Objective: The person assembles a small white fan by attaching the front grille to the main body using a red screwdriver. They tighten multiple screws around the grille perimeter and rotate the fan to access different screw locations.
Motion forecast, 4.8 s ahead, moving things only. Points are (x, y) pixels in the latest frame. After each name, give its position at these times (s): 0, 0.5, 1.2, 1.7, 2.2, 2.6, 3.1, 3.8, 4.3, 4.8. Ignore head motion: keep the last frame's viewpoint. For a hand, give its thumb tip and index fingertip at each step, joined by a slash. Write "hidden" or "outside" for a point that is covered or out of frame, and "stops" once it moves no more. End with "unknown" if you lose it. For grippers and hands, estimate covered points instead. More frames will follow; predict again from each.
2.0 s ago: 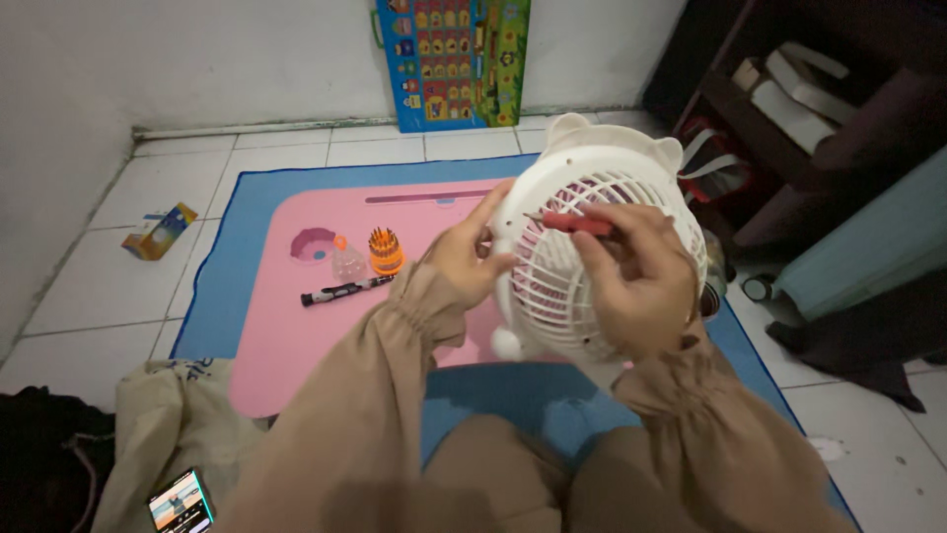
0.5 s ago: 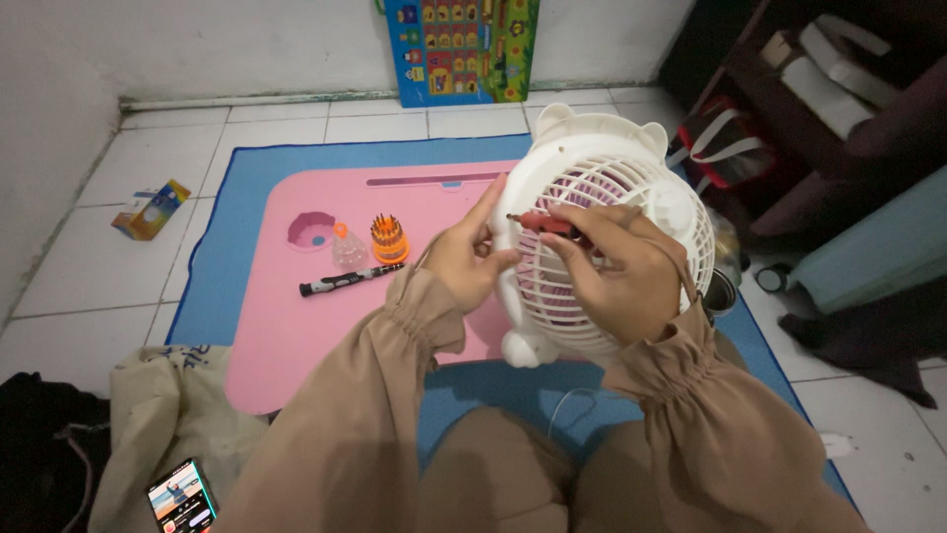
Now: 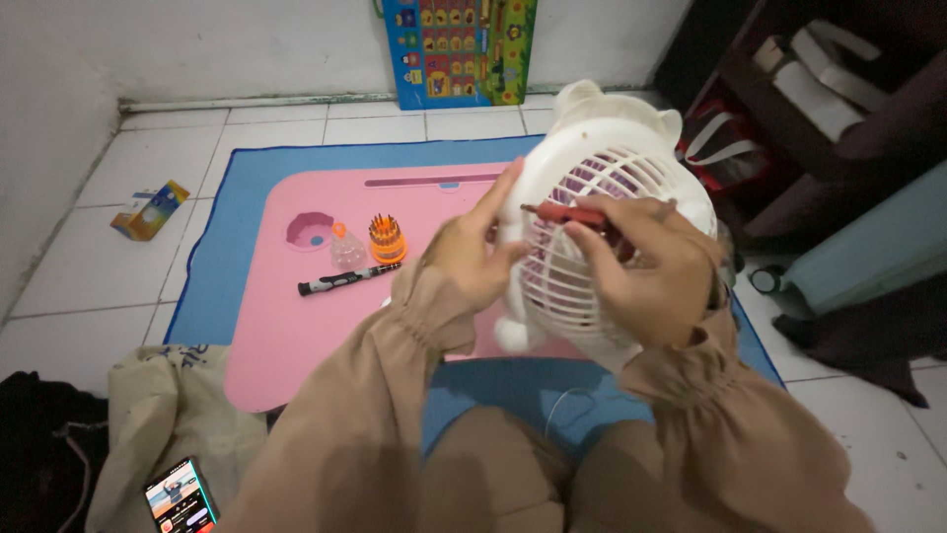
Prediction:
red screwdriver: (568, 215) (623, 199) (660, 189) (650, 198) (646, 196) (643, 198) (632, 196) (627, 190) (627, 190) (629, 200)
left hand: (523, 254)/(515, 160) (558, 233)/(552, 136) (585, 224)/(644, 166) (595, 217)/(634, 172) (591, 222)/(631, 154) (592, 215)/(616, 163) (592, 219)/(617, 141) (588, 219)/(610, 139) (585, 216)/(607, 135) (598, 224)/(622, 140)
right hand: (577, 231)/(590, 200) (633, 215)/(626, 191) (683, 207)/(680, 186) (665, 196)/(653, 202) (656, 207)/(646, 194) (637, 206)/(645, 184) (640, 201)/(643, 191) (634, 208)/(628, 185) (626, 194)/(629, 173) (629, 197)/(626, 172)

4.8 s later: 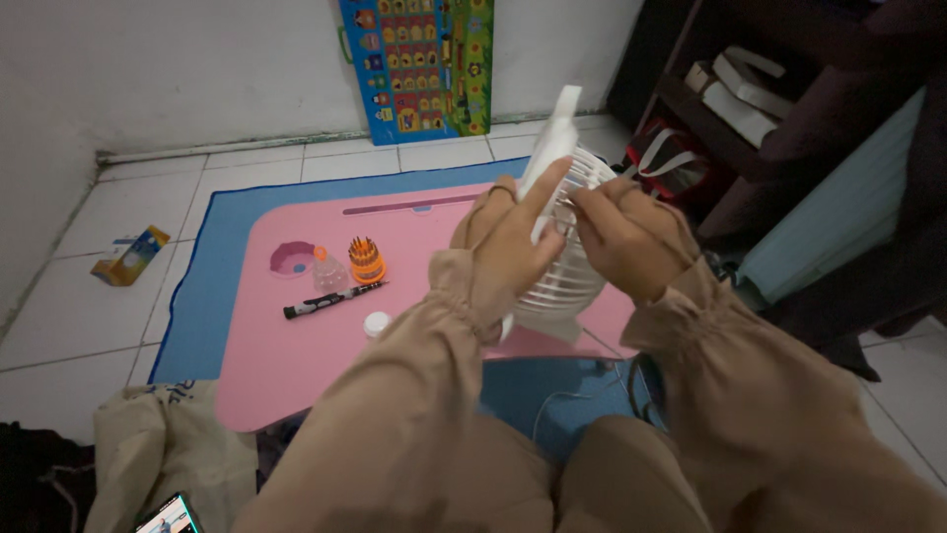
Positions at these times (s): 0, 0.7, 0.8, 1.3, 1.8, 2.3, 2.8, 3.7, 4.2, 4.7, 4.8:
white bear-shaped fan: (559, 228) (567, 228) (569, 227) (510, 232) (510, 223) (511, 228) (511, 228) (511, 228) (504, 225) (574, 224) (570, 231)
red screwdriver: (576, 207) (617, 219) (622, 224) (598, 306) (635, 321) (538, 335) (421, 345) (506, 318) (636, 306) (661, 273) (676, 246)
left hand: (552, 231)/(564, 155) (549, 229)/(560, 158) (556, 246)/(563, 172) (569, 295)/(576, 239) (563, 303)/(561, 267) (520, 348)/(527, 330) (350, 344)/(347, 339) (411, 284)/(414, 259) (558, 274)/(552, 235) (539, 230)/(509, 178) (519, 239)/(480, 190)
right hand: (576, 205)/(570, 182) (597, 225)/(599, 200) (602, 221)/(597, 206) (601, 279)/(581, 280) (641, 291)/(621, 287) (546, 300)/(526, 309) (419, 315)/(398, 332) (508, 307)/(489, 295) (644, 296)/(627, 285) (602, 278)/(641, 252) (615, 257)/(663, 214)

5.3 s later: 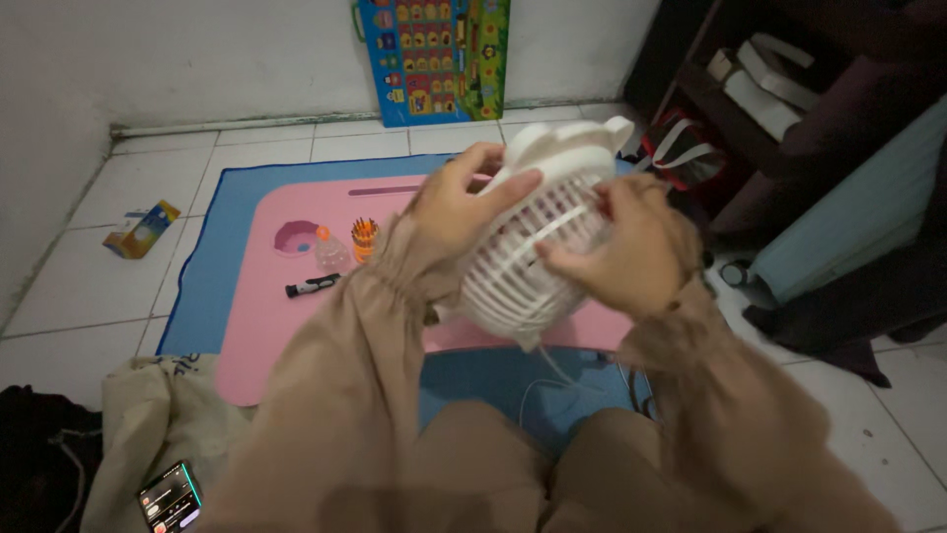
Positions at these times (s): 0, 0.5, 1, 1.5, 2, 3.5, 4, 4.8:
white bear-shaped fan: (539, 234) (541, 230) (558, 237) (592, 218) (565, 235) (565, 241) (567, 241) (573, 245)
red screwdriver: (604, 206) (571, 222) (594, 250) hidden hidden (519, 232) (522, 233) (534, 241)
left hand: (523, 184)/(520, 165) (497, 170)/(488, 153) (593, 179)/(571, 155) (520, 153)/(520, 133) (486, 209)/(463, 175) (467, 200)/(473, 191) (475, 201)/(482, 191) (490, 203)/(492, 194)
right hand: (549, 257)/(601, 207) (520, 283)/(581, 202) (544, 277)/(569, 221) (639, 225)/(673, 184) (564, 240)/(591, 197) (512, 238)/(516, 218) (507, 240)/(510, 217) (512, 234)/(540, 234)

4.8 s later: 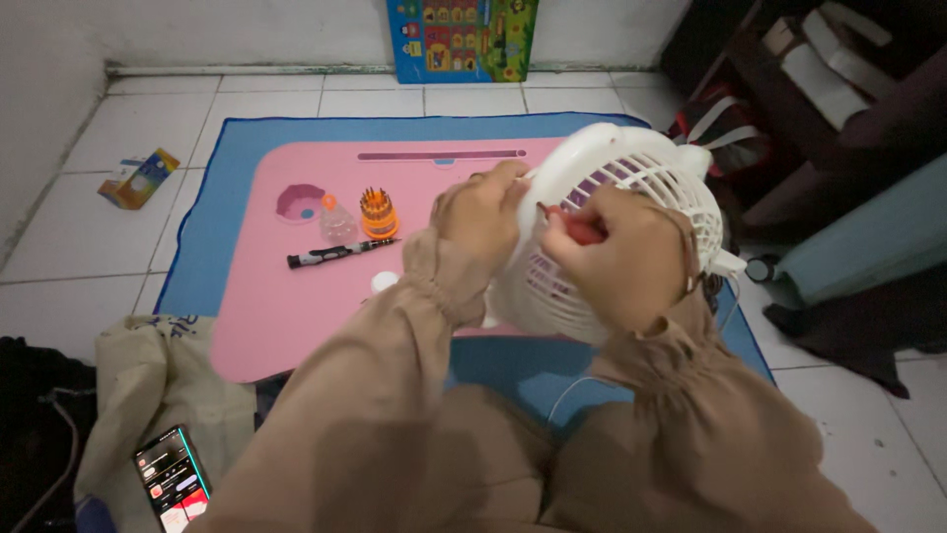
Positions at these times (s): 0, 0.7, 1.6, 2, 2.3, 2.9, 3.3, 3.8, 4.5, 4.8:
white bear-shaped fan: (607, 230) (605, 223) (601, 212) (594, 210) stops
red screwdriver: (574, 227) (625, 209) (605, 203) (621, 197) (606, 202) (606, 198) (588, 200) (611, 200) (582, 198) (577, 194)
left hand: (524, 179)/(526, 169) (552, 183)/(551, 175) (555, 180)/(560, 161) (554, 188)/(559, 166) (548, 192)/(556, 169) (555, 197)/(557, 169) (551, 190)/(556, 170) (583, 167)/(558, 166) (555, 163)/(544, 174) (548, 164)/(541, 169)
right hand: (550, 217)/(581, 219) (598, 209)/(630, 201) (599, 209)/(601, 182) (597, 187)/(623, 196) (596, 212)/(614, 202) (593, 210)/(611, 201) (606, 220)/(597, 212) (603, 203)/(608, 186) (606, 232)/(597, 211) (610, 241)/(591, 203)

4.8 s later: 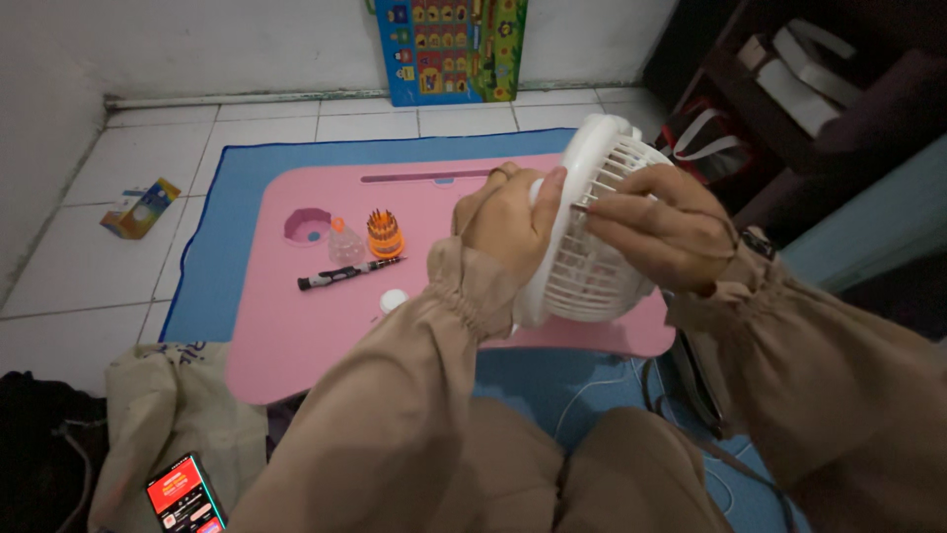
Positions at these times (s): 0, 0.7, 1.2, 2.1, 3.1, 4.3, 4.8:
white bear-shaped fan: (595, 225) (608, 268) (617, 243) (621, 262) stops
red screwdriver: (584, 210) (543, 250) (516, 269) (553, 289) hidden (558, 295) (558, 287)
left hand: (554, 182)/(545, 187) (517, 281)/(509, 261) (526, 284)/(548, 239) (555, 288)/(571, 276) (558, 275)/(543, 304) (561, 297)/(546, 294) (542, 300)/(561, 290)
right hand: (619, 254)/(599, 218) (546, 263)/(545, 240) (533, 285)/(520, 267) (581, 331)/(547, 254) (578, 314)/(557, 249) (578, 311)/(557, 250) (581, 302)/(561, 247)

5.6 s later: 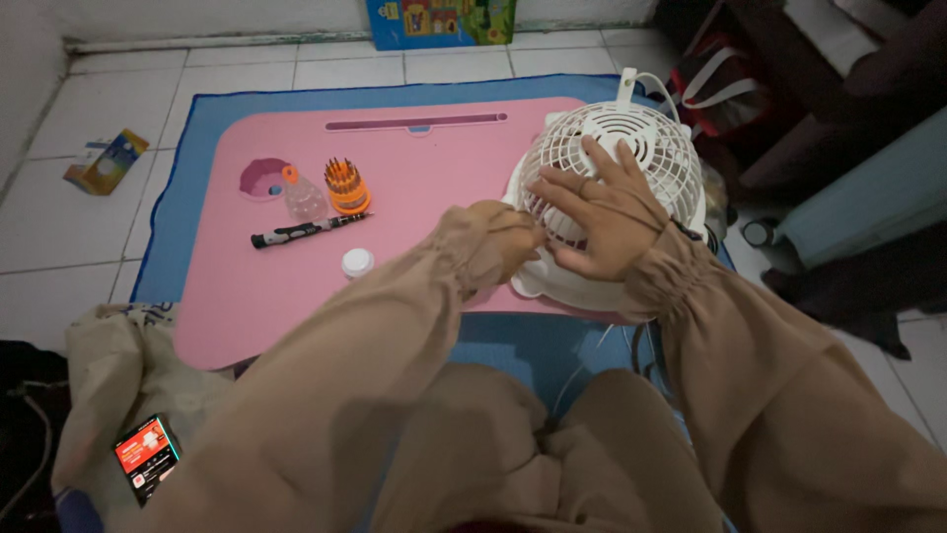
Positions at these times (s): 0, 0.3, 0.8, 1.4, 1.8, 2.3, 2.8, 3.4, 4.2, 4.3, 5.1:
red screwdriver: (539, 241) (539, 239) (541, 235) (539, 234) (537, 234) (534, 235) (532, 235) (512, 230) (484, 223) (460, 236) hidden
left hand: (523, 248)/(543, 237) (525, 244)/(526, 243) (521, 241)/(539, 235) (508, 248)/(528, 239) (529, 255)/(525, 244) (529, 227)/(536, 234) (540, 235)/(513, 239) (512, 248)/(514, 247) (486, 196)/(474, 208) (456, 225)/(450, 231) (554, 251)/(562, 224)
right hand: (558, 249)/(533, 182) (557, 245)/(535, 184) (558, 245)/(534, 179) (558, 238)/(535, 176) (568, 230)/(535, 179) (571, 227)/(538, 178) (563, 229)/(538, 178) (569, 232)/(537, 177) (567, 230)/(538, 181) (566, 235)/(540, 189) (606, 300)/(583, 273)

